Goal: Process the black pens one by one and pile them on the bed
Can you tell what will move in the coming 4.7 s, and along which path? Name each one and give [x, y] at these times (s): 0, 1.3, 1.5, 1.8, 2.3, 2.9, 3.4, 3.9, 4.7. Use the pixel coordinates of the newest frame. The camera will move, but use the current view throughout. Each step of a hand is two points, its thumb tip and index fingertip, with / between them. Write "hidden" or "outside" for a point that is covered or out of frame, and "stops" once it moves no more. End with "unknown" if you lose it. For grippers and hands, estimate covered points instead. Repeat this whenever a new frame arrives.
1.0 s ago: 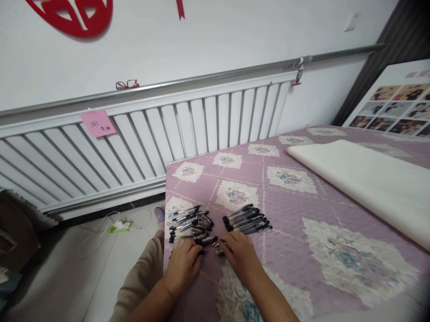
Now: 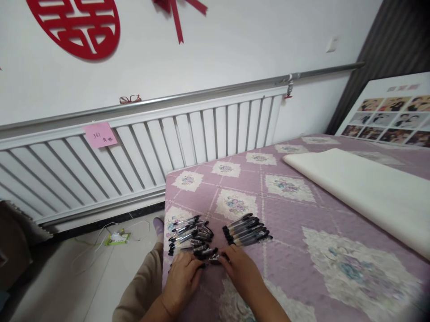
clear and black pen cap: [214, 259] [216, 261] [216, 261] [215, 258] [217, 268] [217, 268] hidden hidden hidden
left hand: [199, 267]/[204, 264] [196, 258]/[198, 257] [192, 271]/[199, 264] [193, 272]/[198, 264] [194, 271]/[197, 269] [191, 271]/[196, 268] [191, 271]/[196, 268] [191, 274]/[198, 271] [192, 274]/[196, 272]
right hand: [222, 255]/[220, 256] [231, 245]/[229, 249] [222, 254]/[218, 256] [218, 259]/[218, 263] [220, 257]/[217, 258] [214, 252]/[210, 253] [209, 261]/[207, 260] [210, 270]/[206, 271] [206, 269]/[206, 274]

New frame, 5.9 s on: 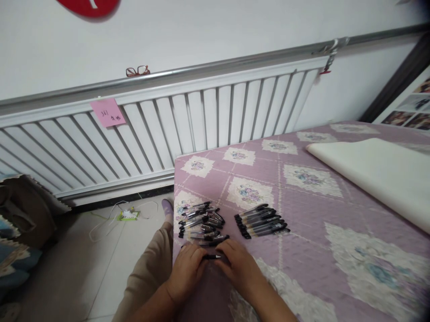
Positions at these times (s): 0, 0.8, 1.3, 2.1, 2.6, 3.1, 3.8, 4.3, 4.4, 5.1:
black gel pen: [205, 257] [204, 255] [204, 254] [207, 256] [205, 258] [213, 258] [278, 242] [274, 238] stops
black gel pen: hidden hidden hidden [200, 244] [200, 244] [200, 244] [200, 244] [201, 243] [200, 243] [205, 254]
clear and black pen cap: hidden [230, 253] [234, 252] [222, 256] [217, 257] hidden hidden [291, 238] stops
left hand: [203, 259]/[208, 257] [203, 257]/[207, 255] [204, 256]/[208, 253] [204, 258]/[208, 256] [201, 260]/[209, 253] [205, 265]/[213, 255] [205, 257]/[210, 252] [202, 256]/[209, 244] [202, 256]/[209, 244] [205, 256]/[211, 250]
right hand: [218, 258]/[217, 257] [229, 254]/[232, 252] [235, 254]/[230, 251] [226, 260]/[220, 256] [222, 260]/[215, 258] [219, 261]/[216, 261] [289, 243]/[277, 237] [260, 237]/[256, 235] [245, 240]/[240, 240] [230, 243]/[229, 243]

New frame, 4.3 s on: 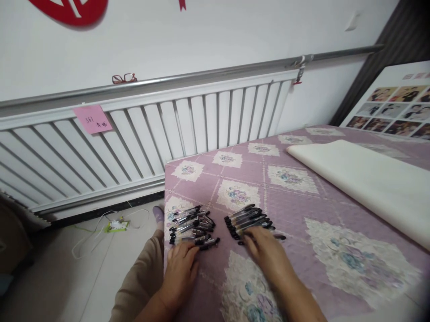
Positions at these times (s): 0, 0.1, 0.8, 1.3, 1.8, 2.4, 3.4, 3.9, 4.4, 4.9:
black gel pen: [191, 248] [191, 248] [196, 258] [194, 253] [194, 255] [194, 259] stops
left hand: [193, 261]/[200, 248] [193, 261]/[200, 248] [196, 261]/[202, 254] [194, 257]/[200, 256] [193, 259]/[199, 258] [195, 261]/[201, 261] [196, 263]/[200, 262] [195, 260]/[201, 260] stops
right hand: [247, 236]/[243, 234] [233, 241]/[229, 241] [219, 245]/[218, 245] [217, 256]/[217, 253] [210, 258]/[210, 256] [204, 264]/[205, 258] [202, 258]/[204, 269] [202, 263]/[202, 265] [203, 262]/[204, 258] [203, 262]/[204, 265]

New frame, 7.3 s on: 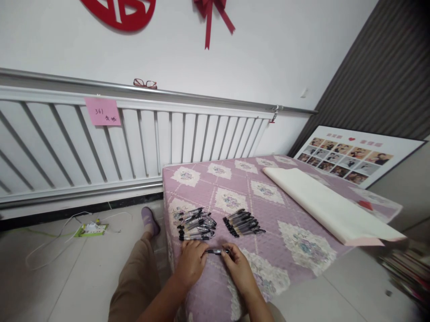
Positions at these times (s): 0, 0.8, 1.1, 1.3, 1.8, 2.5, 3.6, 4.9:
black gel pen: [207, 251] [212, 254] [233, 248] [253, 245] [256, 238] stops
clear and black pen cap: [222, 252] [221, 254] [247, 248] [268, 245] [265, 236] [260, 236] hidden [263, 236]
left hand: [205, 252]/[211, 250] [209, 260]/[213, 246] [203, 256]/[204, 239] [203, 254]/[204, 239] [203, 253]/[204, 243] [202, 253]/[204, 244] [202, 250]/[204, 243] [199, 249]/[205, 240]
right hand: [222, 251]/[221, 247] [223, 251]/[220, 248] [248, 244]/[244, 241] [267, 241]/[262, 238] [266, 234]/[263, 236] [263, 231]/[260, 233] [250, 226]/[245, 227] [217, 237]/[212, 235]

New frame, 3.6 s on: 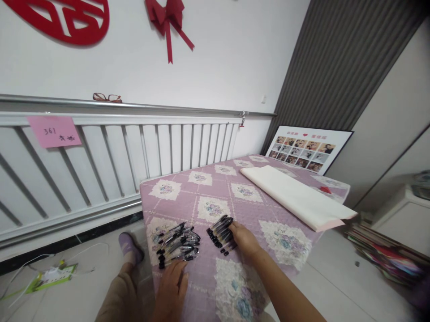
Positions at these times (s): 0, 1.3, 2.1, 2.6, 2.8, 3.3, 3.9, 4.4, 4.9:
black gel pen: hidden [180, 264] [183, 272] [182, 269] [182, 270] [182, 270] [183, 273] stops
left hand: [184, 274]/[187, 263] [182, 272]/[187, 260] [186, 272]/[190, 271] [183, 271]/[189, 266] [185, 271]/[190, 267] [185, 271]/[190, 270] stops
right hand: [232, 232]/[228, 234] [200, 253]/[195, 252] [206, 258]/[201, 260] [203, 261]/[199, 257] [203, 259]/[201, 256] [201, 263]/[199, 261] [195, 270]/[194, 265] [192, 272]/[192, 270] [194, 273]/[192, 271]

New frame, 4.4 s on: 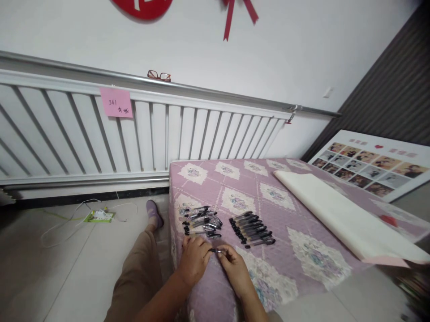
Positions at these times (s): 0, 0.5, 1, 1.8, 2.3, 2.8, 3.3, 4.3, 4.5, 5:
right hand: [217, 251]/[216, 250] [217, 252]/[215, 250] [216, 252]/[215, 247] [216, 252]/[214, 255] [218, 251]/[217, 246] [216, 251]/[215, 254] [216, 252]/[215, 257] [217, 250]/[215, 256] [225, 247]/[220, 249] [219, 244]/[214, 232]

